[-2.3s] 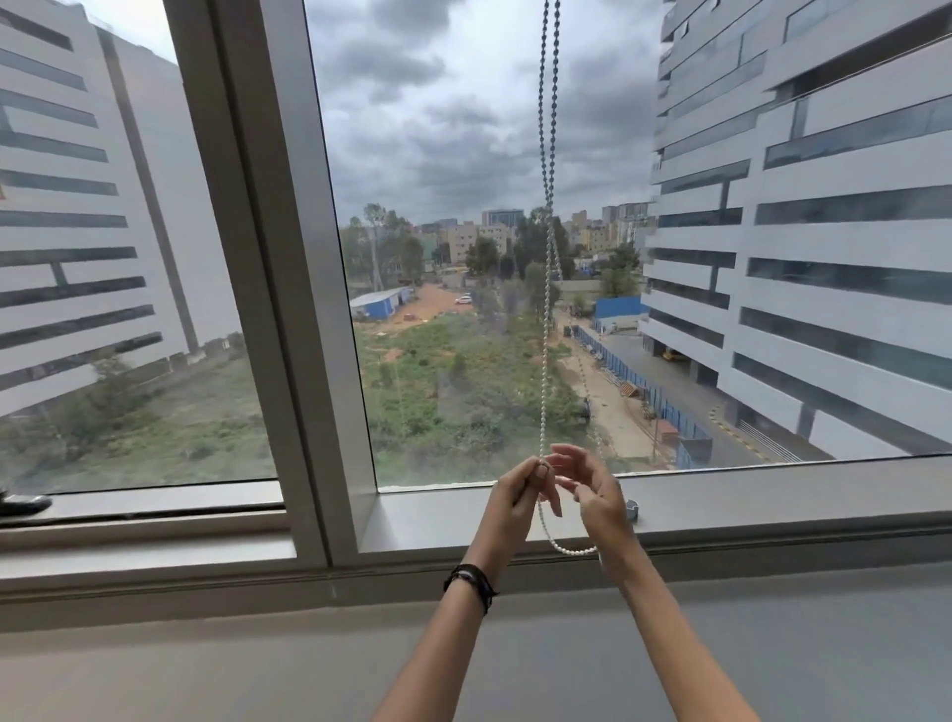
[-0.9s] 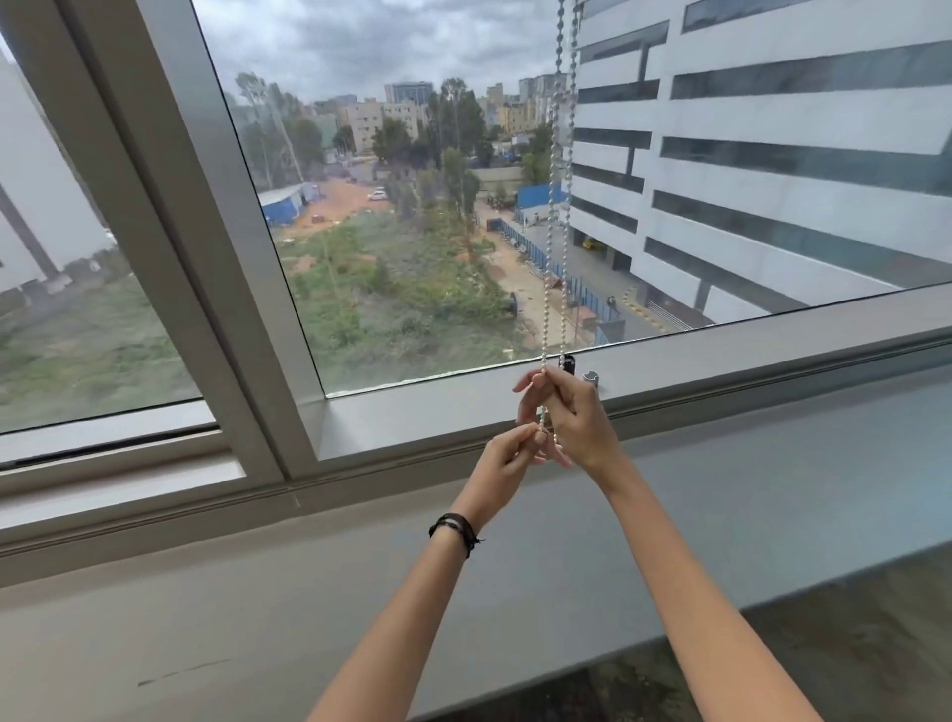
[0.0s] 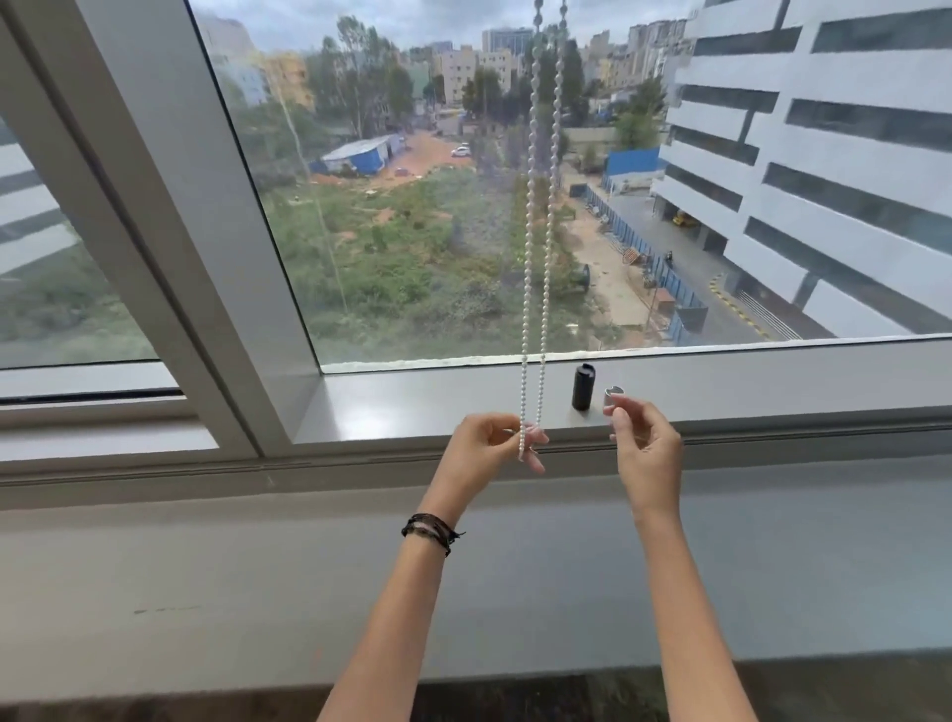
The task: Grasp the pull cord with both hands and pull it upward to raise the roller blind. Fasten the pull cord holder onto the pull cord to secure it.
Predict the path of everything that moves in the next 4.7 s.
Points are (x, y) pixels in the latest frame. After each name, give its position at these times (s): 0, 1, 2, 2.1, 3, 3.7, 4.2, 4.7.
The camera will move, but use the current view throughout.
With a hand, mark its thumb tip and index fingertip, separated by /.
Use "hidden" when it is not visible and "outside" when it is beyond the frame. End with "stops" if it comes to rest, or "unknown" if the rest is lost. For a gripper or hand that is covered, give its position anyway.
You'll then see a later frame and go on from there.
white beaded pull cord: (527, 283) (539, 282) (563, 279) (565, 279) (574, 275) (568, 277) (566, 270) (563, 270)
black cord holder body: (583, 387) (584, 383) (550, 425) (548, 426) (538, 410) (548, 405) (539, 405) (542, 411)
small grey cord holder cap: (613, 397) (613, 397) (613, 397) (613, 397) (613, 397) (613, 397) (616, 397) (541, 370)
left hand: (540, 429)/(544, 446) (555, 415)/(545, 397) (553, 417)/(546, 390) stops
right hand: (616, 410)/(606, 398) (569, 396)/(580, 377) (536, 432)/(547, 424) (534, 431)/(545, 425) (530, 433)/(568, 400) (545, 437)/(572, 394) (622, 400)/(601, 387) (544, 380)/(542, 361)

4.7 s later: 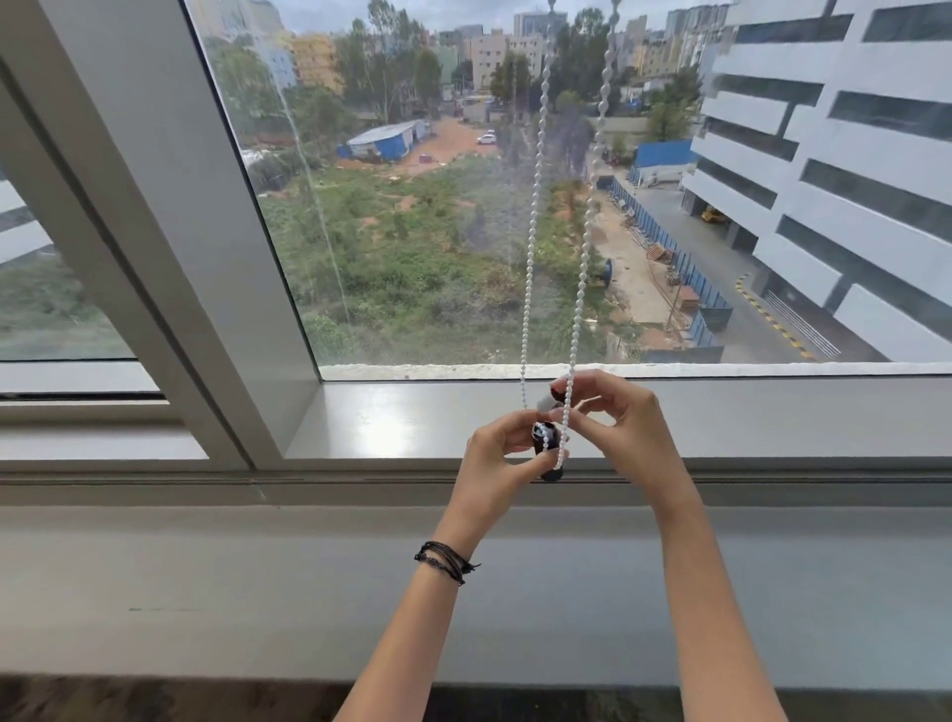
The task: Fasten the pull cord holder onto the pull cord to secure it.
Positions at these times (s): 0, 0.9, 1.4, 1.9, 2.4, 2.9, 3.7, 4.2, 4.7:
white beaded pull cord: (580, 290) (598, 286) (590, 285) (583, 282) (569, 285) (568, 285) (565, 289) (561, 289) (557, 292)
black cord holder body: (549, 450) (536, 443) (533, 439) (537, 446) (538, 461) (538, 496) stops
small grey cord holder cap: (550, 402) (539, 411) (542, 410) (543, 413) (543, 423) (544, 453) (541, 466) stops
left hand: (561, 451)/(562, 421) (554, 435)/(564, 422) (554, 431)/(568, 405) (552, 438)/(566, 396) (560, 444)/(558, 407) (542, 448)/(556, 423) (539, 480)/(544, 454) (538, 482)/(543, 458) (537, 490)/(534, 471)
right hand: (553, 412)/(552, 392) (545, 415)/(533, 396) (547, 413)/(541, 401) (552, 417)/(539, 400) (548, 427)/(543, 414) (547, 444)/(537, 439) (544, 478)/(543, 450) (543, 484)/(538, 463) (543, 483)/(538, 470)

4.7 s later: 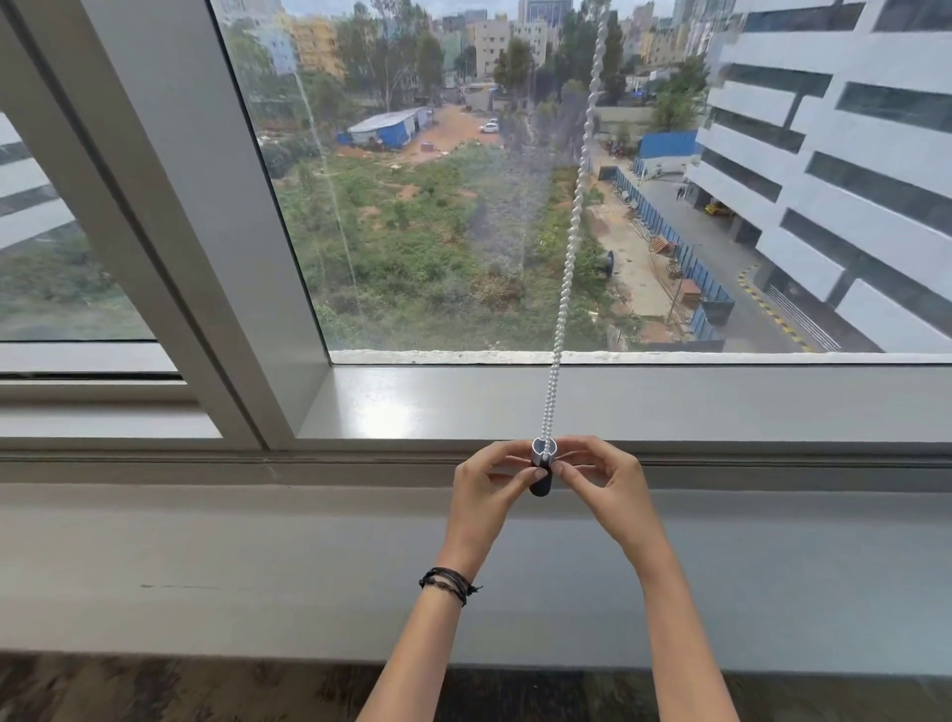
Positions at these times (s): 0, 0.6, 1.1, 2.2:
black cord holder body: (541, 478) (541, 483) (533, 489) (536, 497)

